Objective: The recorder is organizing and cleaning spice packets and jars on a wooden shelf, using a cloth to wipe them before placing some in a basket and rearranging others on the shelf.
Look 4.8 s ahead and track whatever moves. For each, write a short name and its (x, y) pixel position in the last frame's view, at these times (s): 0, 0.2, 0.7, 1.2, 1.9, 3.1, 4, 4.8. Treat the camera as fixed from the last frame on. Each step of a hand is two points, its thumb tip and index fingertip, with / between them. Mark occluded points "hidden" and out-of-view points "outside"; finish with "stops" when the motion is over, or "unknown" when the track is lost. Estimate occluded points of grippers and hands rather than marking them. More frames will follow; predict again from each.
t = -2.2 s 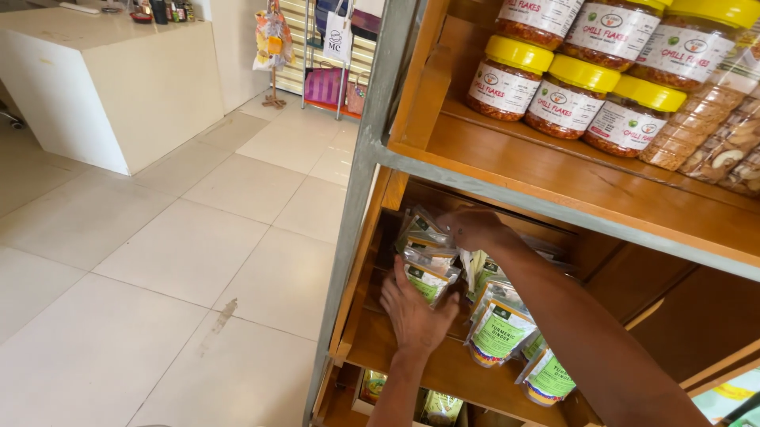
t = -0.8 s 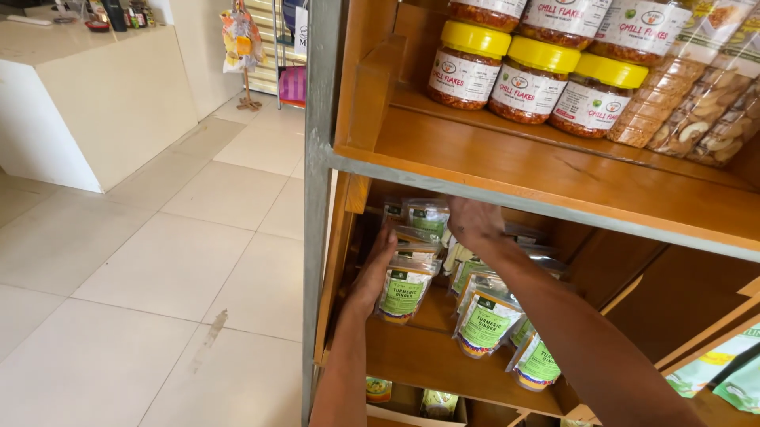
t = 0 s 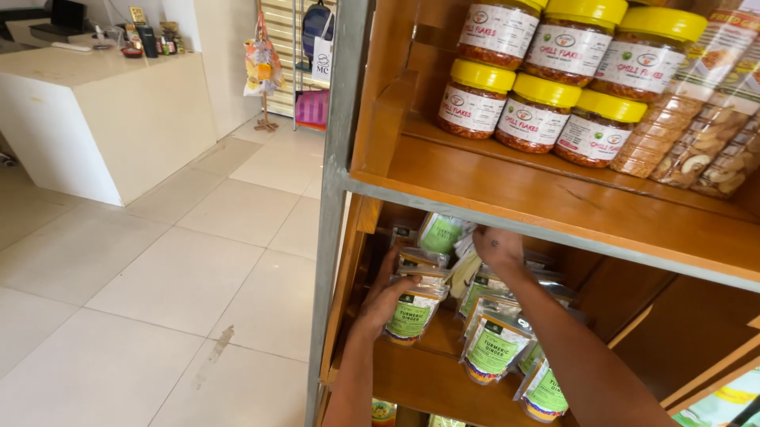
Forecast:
off-white wiping cloth: (465, 267) (462, 265) (450, 267) (455, 277) (455, 263) (471, 254) (479, 240) (467, 250)
green-label turmeric ginger pouch: (441, 234) (435, 233) (422, 246) (419, 249) (415, 243) (421, 239) (439, 224) (427, 235)
left hand: (416, 280)/(399, 245) (415, 279)/(400, 246) (417, 275)/(405, 251) (401, 257)/(400, 243) (371, 240)/(385, 236) (394, 238)/(377, 241) (408, 255)/(407, 247) (414, 263)/(416, 258)
right hand: (480, 231)/(483, 224) (472, 229)/(474, 222) (451, 252)/(441, 234) (441, 250)/(429, 243) (449, 234)/(436, 232) (514, 272)/(497, 269) (508, 292)/(491, 288) (531, 259)/(515, 251)

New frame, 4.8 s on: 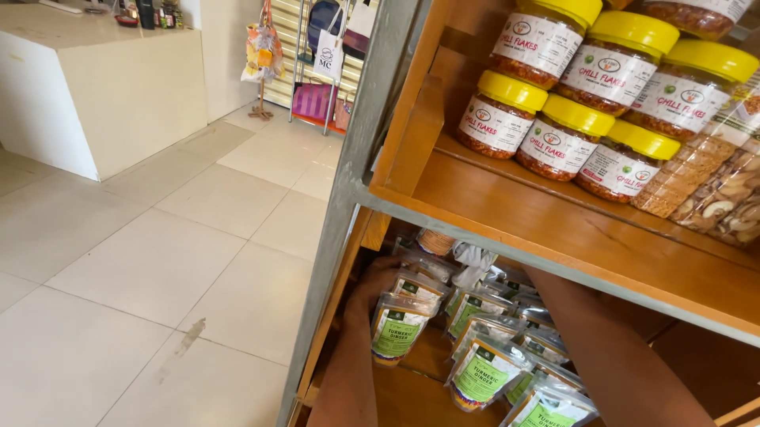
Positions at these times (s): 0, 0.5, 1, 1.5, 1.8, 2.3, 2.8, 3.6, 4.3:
off-white wiping cloth: (473, 261) (467, 259) (460, 260) (456, 264) (452, 267) (441, 256) (423, 257) outside outside
green-label turmeric ginger pouch: (397, 332) (397, 332) (397, 332) (406, 338) (407, 344) (407, 341) (412, 350) (416, 342) (394, 343)
green-label turmeric ginger pouch: (435, 242) (429, 243) (425, 242) (424, 269) (433, 282) (428, 267) (414, 266) stops
left hand: (416, 269)/(418, 264) (408, 264)/(409, 266) (410, 266)/(397, 261) (407, 266)/(406, 264) (403, 275)/(404, 275) (401, 274)/(400, 274) (400, 277)/(397, 278) (407, 336)/(389, 299) (377, 309)/(376, 294)
right hand: (538, 278)/(523, 268) (500, 216)/(488, 203) (465, 225)/(469, 216) (433, 249)/(418, 238) (447, 252)/(448, 243) (437, 258)/(437, 260) (422, 264)/(416, 257) (402, 372)/(450, 326) (391, 381)/(433, 333)

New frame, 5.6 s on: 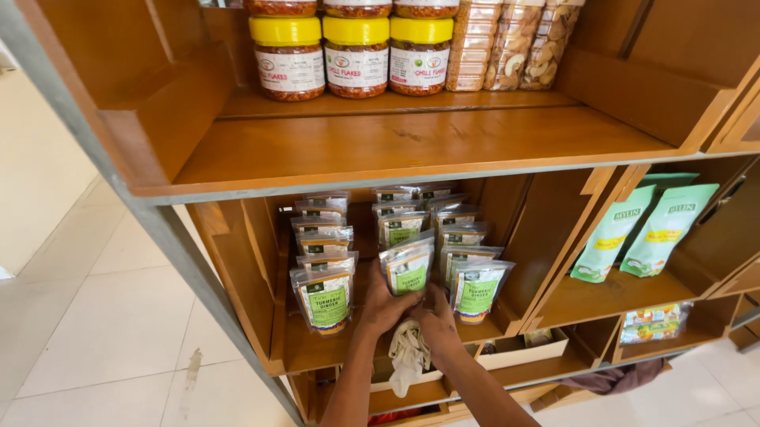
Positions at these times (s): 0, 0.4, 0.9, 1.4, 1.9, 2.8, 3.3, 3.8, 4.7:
off-white wiping cloth: (407, 353) (407, 342) (410, 346) (457, 242) (421, 222) (415, 206) (420, 210) (418, 209) (420, 222)
green-label turmeric ginger pouch: (408, 270) (407, 273) (399, 276) (396, 277) (398, 282) (393, 283) (397, 284) (394, 282) (390, 280)
left hand: (419, 293)/(392, 256) (410, 273)/(384, 241) (380, 262)/(372, 233) (378, 256)/(370, 232) (375, 250)/(366, 229) (372, 249)/(357, 226) (367, 242)/(359, 226) (366, 238)/(358, 220) (386, 263)/(346, 238)
right hand: (414, 308)/(424, 282) (400, 301)/(415, 269) (396, 305)/(419, 266) (403, 205)/(404, 198) (390, 218)/(383, 203) (386, 193)/(382, 182) (411, 203)/(405, 190) (386, 169)/(381, 154) (413, 209)/(418, 201)

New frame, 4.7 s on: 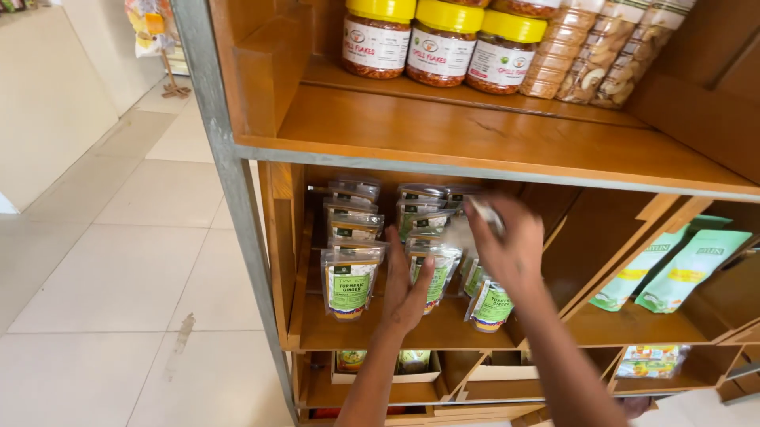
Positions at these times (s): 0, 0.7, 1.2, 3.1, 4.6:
off-white wiping cloth: (475, 223) outside outside outside outside
left hand: (433, 259)/(389, 229) (443, 301)/(414, 271) (422, 395)/(395, 351) unknown
right hand: (470, 209)/(475, 201) (470, 424)/outside outside outside outside

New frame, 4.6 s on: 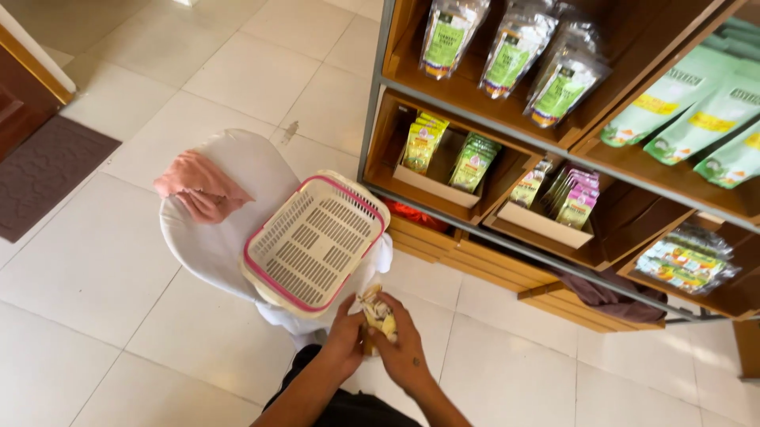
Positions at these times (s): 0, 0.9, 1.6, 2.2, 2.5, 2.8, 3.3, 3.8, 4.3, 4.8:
off-white wiping cloth: (379, 313) (361, 337) (395, 336) (410, 342) (452, 314) (436, 290) (531, 165) (449, 175) (369, 204) (375, 243)
green-label turmeric ginger pouch: (369, 332) (351, 339) (381, 366) (394, 361) (387, 349) (417, 263) (524, 123) (420, 178) (362, 195) (370, 207)
left hand: (367, 312)/(363, 295) (343, 315)/(382, 320) unknown
right hand: (374, 327)/(379, 293) (351, 340)/(348, 312) (391, 336)/(390, 309) (405, 341)/(405, 320) (449, 304)/(449, 301) (415, 289)/(422, 258) (508, 158)/(521, 147) (443, 172)/(446, 161) (361, 219)/(355, 195) (387, 205)/(378, 198)

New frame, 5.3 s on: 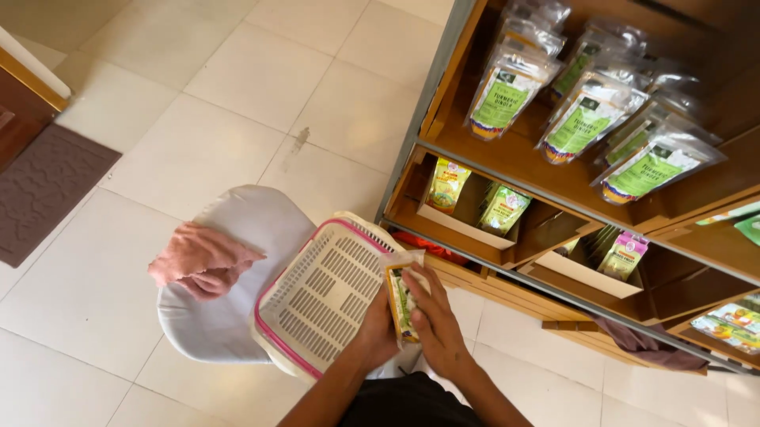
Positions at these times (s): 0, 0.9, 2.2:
off-white wiping cloth: (416, 291) (487, 305) (577, 180)
green-label turmeric ginger pouch: (404, 299) (483, 269) (591, 148)
left hand: (395, 278)/(419, 273) (464, 244)/(475, 249) (575, 166)/(574, 129)
right hand: (414, 311)/(408, 276) (490, 296)/(503, 273) (595, 164)/(614, 147)

